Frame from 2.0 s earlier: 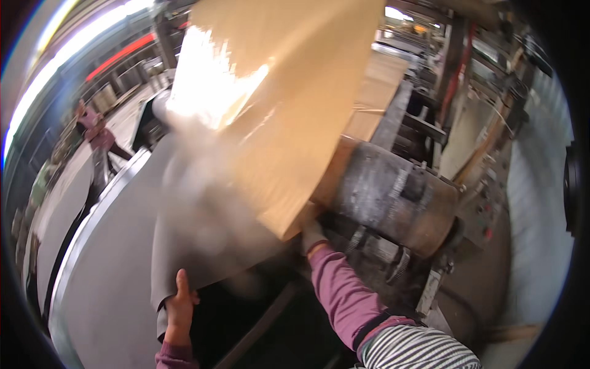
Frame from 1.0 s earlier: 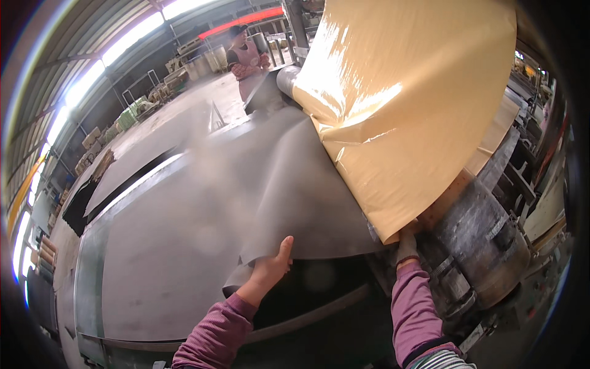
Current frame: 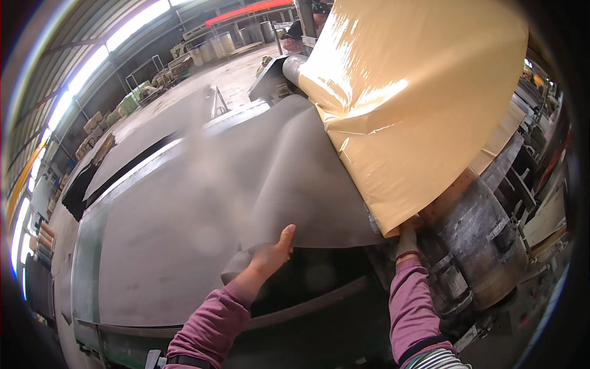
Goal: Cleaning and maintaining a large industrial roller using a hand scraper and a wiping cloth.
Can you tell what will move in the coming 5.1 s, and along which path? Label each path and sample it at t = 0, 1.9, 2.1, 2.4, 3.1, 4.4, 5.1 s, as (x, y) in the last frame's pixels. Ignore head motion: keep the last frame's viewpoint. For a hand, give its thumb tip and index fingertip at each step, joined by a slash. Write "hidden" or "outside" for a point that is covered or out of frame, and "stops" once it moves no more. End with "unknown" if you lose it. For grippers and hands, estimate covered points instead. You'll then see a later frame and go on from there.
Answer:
dark gray flexible sheet: (304, 184) (296, 181) (298, 181) (297, 183) (298, 184) (286, 196) (312, 190)
glossy tan paper sheet: (415, 106) (412, 91) (414, 93) (414, 91) (414, 97) (379, 125) (399, 122)
left hand: (293, 227)/(289, 239) (293, 232)/(289, 243) (293, 232)/(288, 241) (293, 235)/(288, 242) (292, 236)/(288, 244) (269, 232)/(267, 233) (278, 233)/(277, 231)
right hand: (406, 218)/(399, 217) (405, 208)/(398, 208) (405, 207)/(398, 207) (405, 206)/(398, 206) (404, 218)/(396, 218) (377, 218)/(373, 221) (393, 217)/(389, 225)

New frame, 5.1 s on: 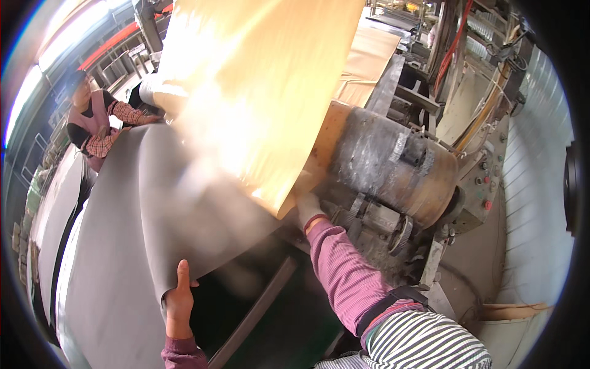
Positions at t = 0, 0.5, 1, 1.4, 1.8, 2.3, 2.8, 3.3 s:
dark gray flexible sheet: (189, 203) (190, 207) (189, 217) (178, 218) (143, 225) (121, 218) (80, 197) (47, 231)
glossy tan paper sheet: (258, 92) (263, 108) (254, 108) (275, 104) (214, 90) (190, 62) (63, 109) (25, 142)
left hand: (180, 261)/(180, 259) (187, 262)/(184, 261) (192, 278)/(190, 277) (184, 281)/(181, 278) (135, 287)/(145, 292) (82, 279)/(87, 281) unknown
right hand: (293, 184)/(295, 193) (303, 188)/(300, 189) (299, 191)/(299, 194) (296, 177)/(292, 178) (221, 169)/(225, 164) (153, 154)/(152, 153) (52, 230)/(61, 223) unknown

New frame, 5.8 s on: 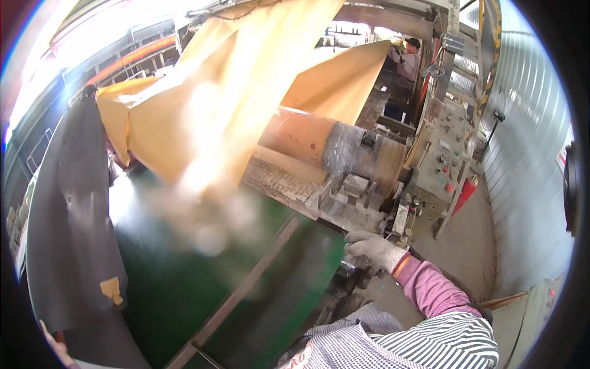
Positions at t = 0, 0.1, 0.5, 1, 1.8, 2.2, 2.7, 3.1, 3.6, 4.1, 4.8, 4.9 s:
dark gray flexible sheet: hidden (82, 213) (104, 215) (113, 213) (113, 213) (113, 213) (113, 213) hidden hidden hidden hidden hidden
right hand: (350, 250)/(346, 244) (368, 251)/(363, 244) (422, 252)/(420, 262) (473, 247)/(469, 242) (514, 253)/(512, 255) (514, 202)/(510, 203) (514, 180)/(513, 182) (476, 135)/(473, 130) (444, 118)/(439, 109) (445, 119)/(439, 112) (445, 119)/(443, 121) (438, 118)/(437, 121)

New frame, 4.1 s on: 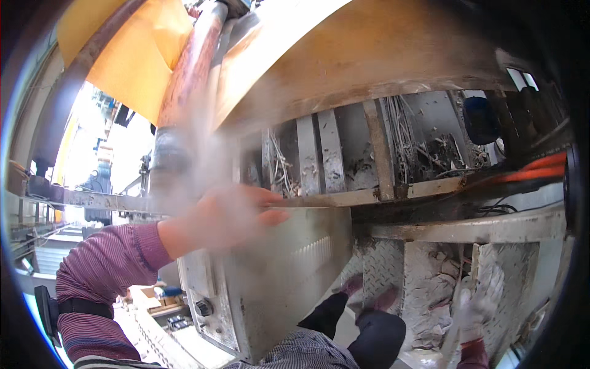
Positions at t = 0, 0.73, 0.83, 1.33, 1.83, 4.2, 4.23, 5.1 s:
left hand: (278, 219)/(276, 199) (271, 230)/(272, 213) (278, 234)/(280, 212) (303, 236)/(301, 211) (307, 243)/(303, 212) (242, 298)/(195, 294) (236, 302)/(188, 300) (221, 316)/(195, 318)
right hand: (474, 295)/(490, 274) (450, 301)/(449, 293) (445, 272)/(441, 271) (415, 140)/(414, 141) (299, 98)/(287, 95) (321, 57)/(299, 57) (320, 55)/(298, 55) (320, 38)/(316, 38)

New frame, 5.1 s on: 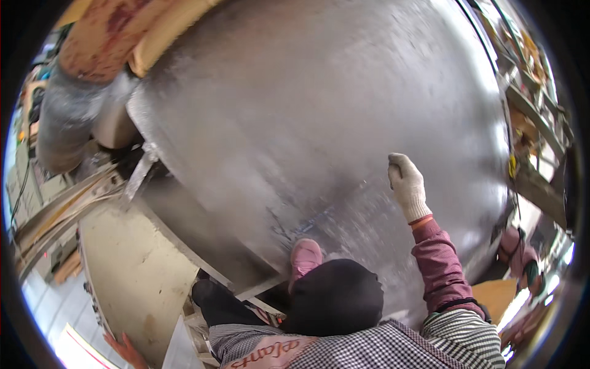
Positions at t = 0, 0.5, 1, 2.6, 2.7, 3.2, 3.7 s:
left hand: (120, 334)/(104, 329) (114, 328)/(102, 324) (123, 325)/(107, 320) (142, 339)/(129, 323) (140, 342)/(126, 327) (135, 335)/(116, 322) (146, 337)/(119, 329)
right hand: (389, 174)/(391, 160) (352, 262)/(355, 247) (358, 216)/(357, 210) (238, 204)/(237, 191) (277, 202)/(282, 191) (379, 255)/(383, 240) (388, 161)/(387, 139)

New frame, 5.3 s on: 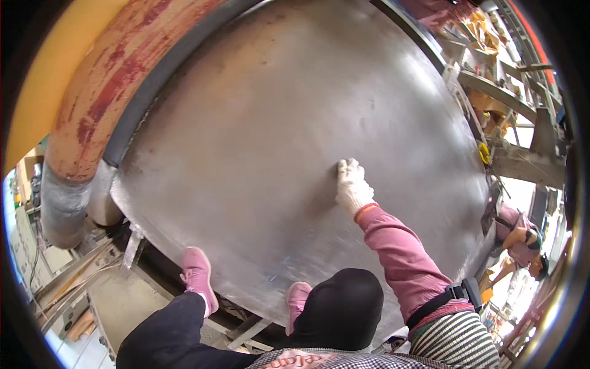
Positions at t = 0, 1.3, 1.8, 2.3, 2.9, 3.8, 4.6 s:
red-handled scraper: hidden hidden hidden hidden hidden (470, 51) (436, 20)
right hand: (353, 193)/(354, 164) (445, 117)/(437, 124) (492, 108)/(498, 99) (497, 109)/(497, 95) (483, 102)/(491, 102) (476, 50)/(474, 52) (434, 7)/(426, 8)

